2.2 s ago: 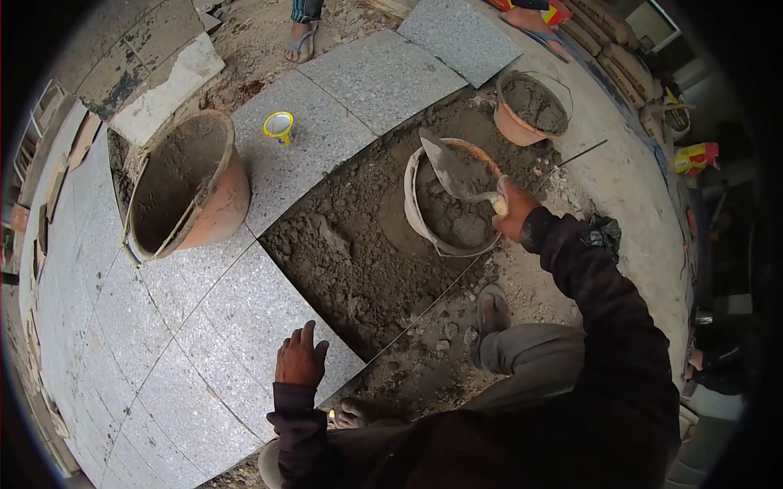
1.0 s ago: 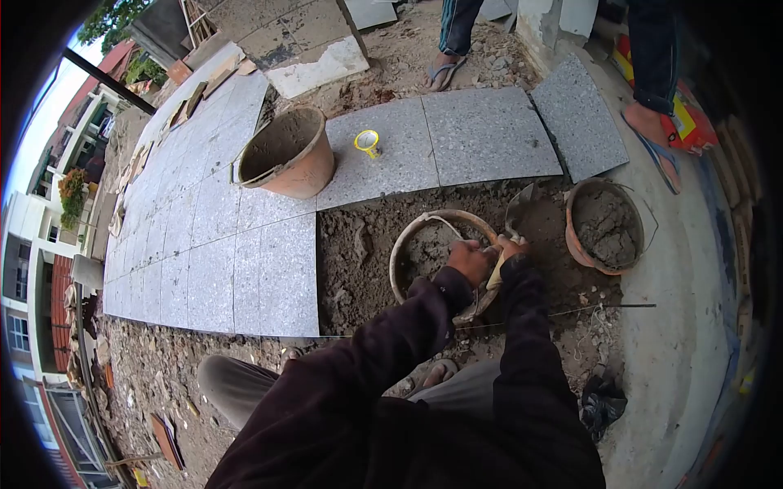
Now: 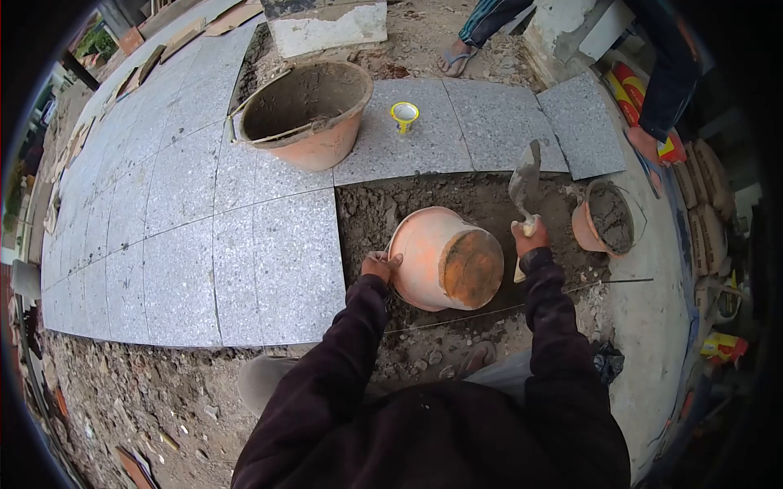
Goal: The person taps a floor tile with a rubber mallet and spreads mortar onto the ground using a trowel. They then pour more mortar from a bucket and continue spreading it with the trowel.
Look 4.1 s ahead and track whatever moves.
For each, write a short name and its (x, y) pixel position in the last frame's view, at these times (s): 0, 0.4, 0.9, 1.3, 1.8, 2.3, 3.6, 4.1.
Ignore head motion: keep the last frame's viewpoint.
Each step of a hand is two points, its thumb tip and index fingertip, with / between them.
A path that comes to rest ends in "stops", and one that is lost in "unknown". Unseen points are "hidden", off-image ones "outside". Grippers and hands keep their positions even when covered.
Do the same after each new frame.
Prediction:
steel trowel with wooden handle: (525, 189) (598, 194) (645, 360) (627, 407) (576, 288) (457, 244) (470, 278) (442, 264)
pale orange mortar bucket with whitish rim: (445, 259) (518, 241) (638, 334) (584, 382) hidden hidden hidden hidden
left hand: (400, 252)/(388, 256) (461, 234)/(452, 241) (620, 326)/(629, 318) (546, 377)/(549, 378) (490, 354)/(496, 346) (423, 367)/(431, 355) (375, 376)/(397, 362) (374, 378)/(397, 364)
right hand: (508, 224)/(522, 222) (590, 219)/(591, 219) (635, 366)/(634, 364) (610, 413)/(609, 416) (590, 330)/(595, 323) (479, 260)/(488, 257) (468, 310)/(484, 305) (447, 301)/(461, 299)

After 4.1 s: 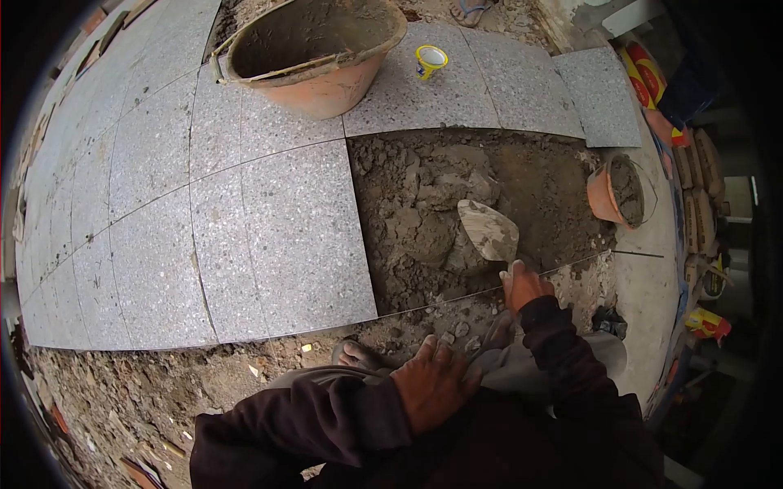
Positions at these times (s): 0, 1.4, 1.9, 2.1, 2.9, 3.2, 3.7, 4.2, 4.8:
steel trowel with wooden handle: (492, 235) (509, 260) (507, 216) (529, 217) (500, 167) (409, 142) (497, 133) (499, 172) (478, 221)
left hand: (456, 386)/(479, 365) (487, 390)/(509, 375) (461, 360)/(483, 344) (460, 363)/(485, 346) (423, 380)/(447, 361) (432, 389)/(439, 369) (462, 371)/(480, 351) (459, 359)/(482, 340) (431, 369)/(461, 352)
right hand: (500, 278)/(512, 274) (525, 293)/(533, 288) (514, 232)/(521, 246) (540, 235)/(546, 236) (517, 179)/(527, 176) (456, 158)/(450, 144) (531, 148)/(534, 139) (527, 197)/(528, 185) (472, 210)/(472, 203)

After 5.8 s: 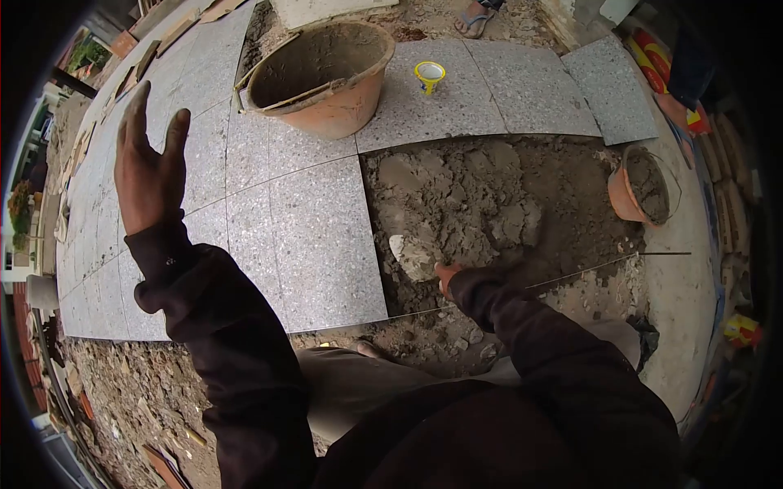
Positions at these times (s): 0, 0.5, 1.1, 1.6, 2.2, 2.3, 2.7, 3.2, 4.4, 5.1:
steel trowel with wooden handle: (416, 259) (490, 264) (436, 279) (437, 283) (523, 274) (521, 257) (552, 280) (531, 270) (511, 175) (463, 253)
left hand: (186, 116)/(144, 93) (123, 116)/(106, 104) (144, 99)/(131, 85) (186, 107)/(159, 83) (221, 97)/(202, 57) (233, 86)/(219, 48) (355, 59)/(345, 3) (320, 41)/outside (191, 95)/(124, 60) (221, 72)/(166, 9)
right hand: (441, 284)/(443, 273) (495, 301)/(502, 281) (468, 282)/(463, 270) (475, 292)/(468, 281) (555, 280)/(553, 272) (551, 272)/(548, 264) (574, 301)/(572, 290) (546, 300)/(548, 288) (527, 221)/(530, 202) (474, 285)/(476, 271)

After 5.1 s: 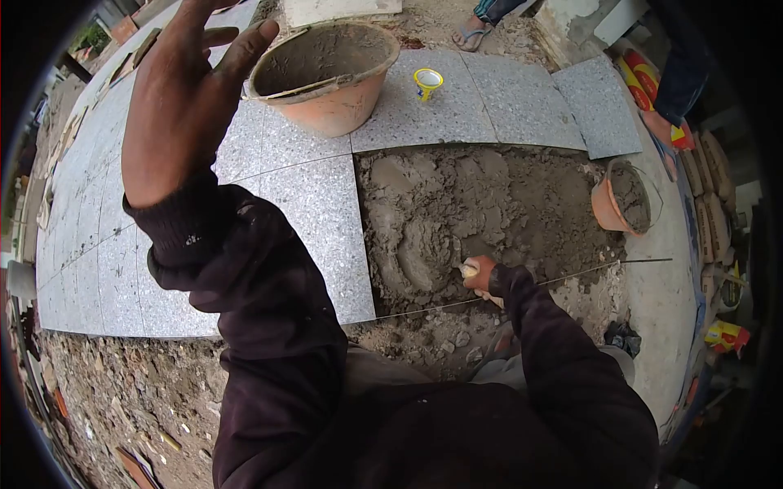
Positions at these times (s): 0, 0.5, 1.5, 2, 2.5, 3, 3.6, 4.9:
steel trowel with wooden handle: (453, 254) (494, 161) hidden hidden (629, 206) (637, 198) (542, 162) (396, 176)
right hand: (464, 285)/(465, 273) (519, 187)/(517, 172) unknown

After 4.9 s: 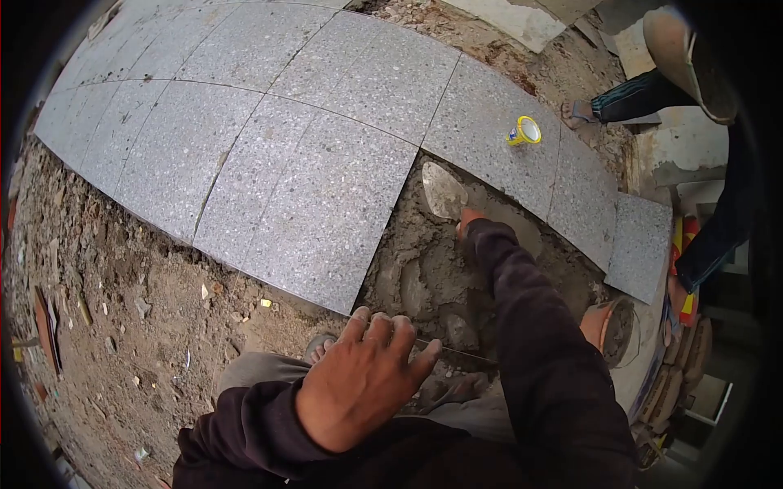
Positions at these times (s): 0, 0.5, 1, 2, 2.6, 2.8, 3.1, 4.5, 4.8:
steel trowel with wooden handle: (447, 196) (413, 285) (430, 325) (623, 337) (620, 354) (627, 328) (554, 256) (507, 221) (517, 241)
left hand: (398, 364)/(438, 339) (453, 365)/(487, 342) (459, 316)/(474, 296) (349, 324)/(342, 276) (389, 294)/(400, 258) (380, 300)/(391, 267) (392, 327)/(408, 291) (405, 394)/(437, 364) (407, 389)/(438, 360)
right hand: (460, 228)/(467, 224) (439, 317)/(439, 306) (462, 347)/(458, 340) (626, 350)/(626, 346) (617, 364)/(623, 356) (622, 354)/(627, 345) (561, 290)/(570, 281) (517, 251)/(518, 244) (509, 265)/(511, 261)

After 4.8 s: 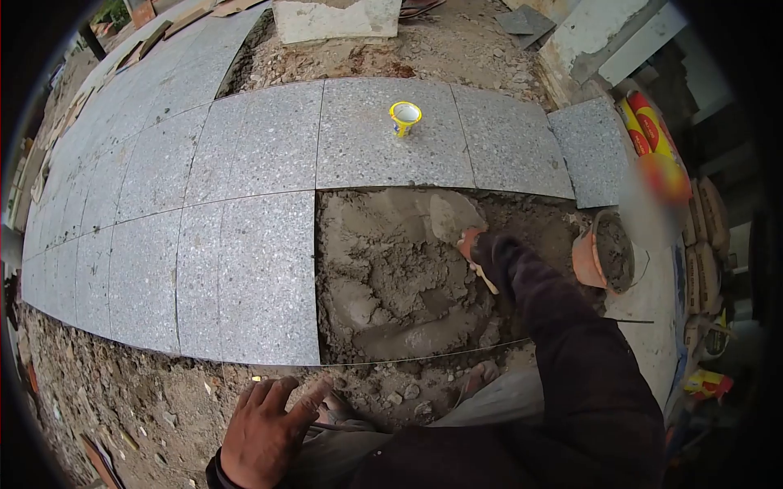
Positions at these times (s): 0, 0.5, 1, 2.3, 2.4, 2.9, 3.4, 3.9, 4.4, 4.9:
steel trowel with wooden handle: (455, 221) (363, 288) (412, 335) (615, 266) (620, 266) (507, 294) (482, 306) (458, 215) (468, 224) (474, 296)
left hand: (312, 418)/(327, 386) (322, 397)/(342, 363) (361, 385)/(388, 350) (382, 353)/(396, 320) (375, 350)/(387, 316) (347, 357)/(357, 325) (333, 373)/(344, 343) (298, 379)/(318, 355) (314, 406)/(329, 375) (319, 393)/(337, 360)
right hand: (457, 248)/(460, 242) (411, 311)/(408, 307) (454, 351)/(448, 342) (618, 285)/(621, 278) (624, 283)/(625, 279) (529, 331)/(518, 337) (514, 317)/(516, 309) (484, 245)/(486, 235) (492, 247)/(490, 234) (504, 314)/(499, 301)

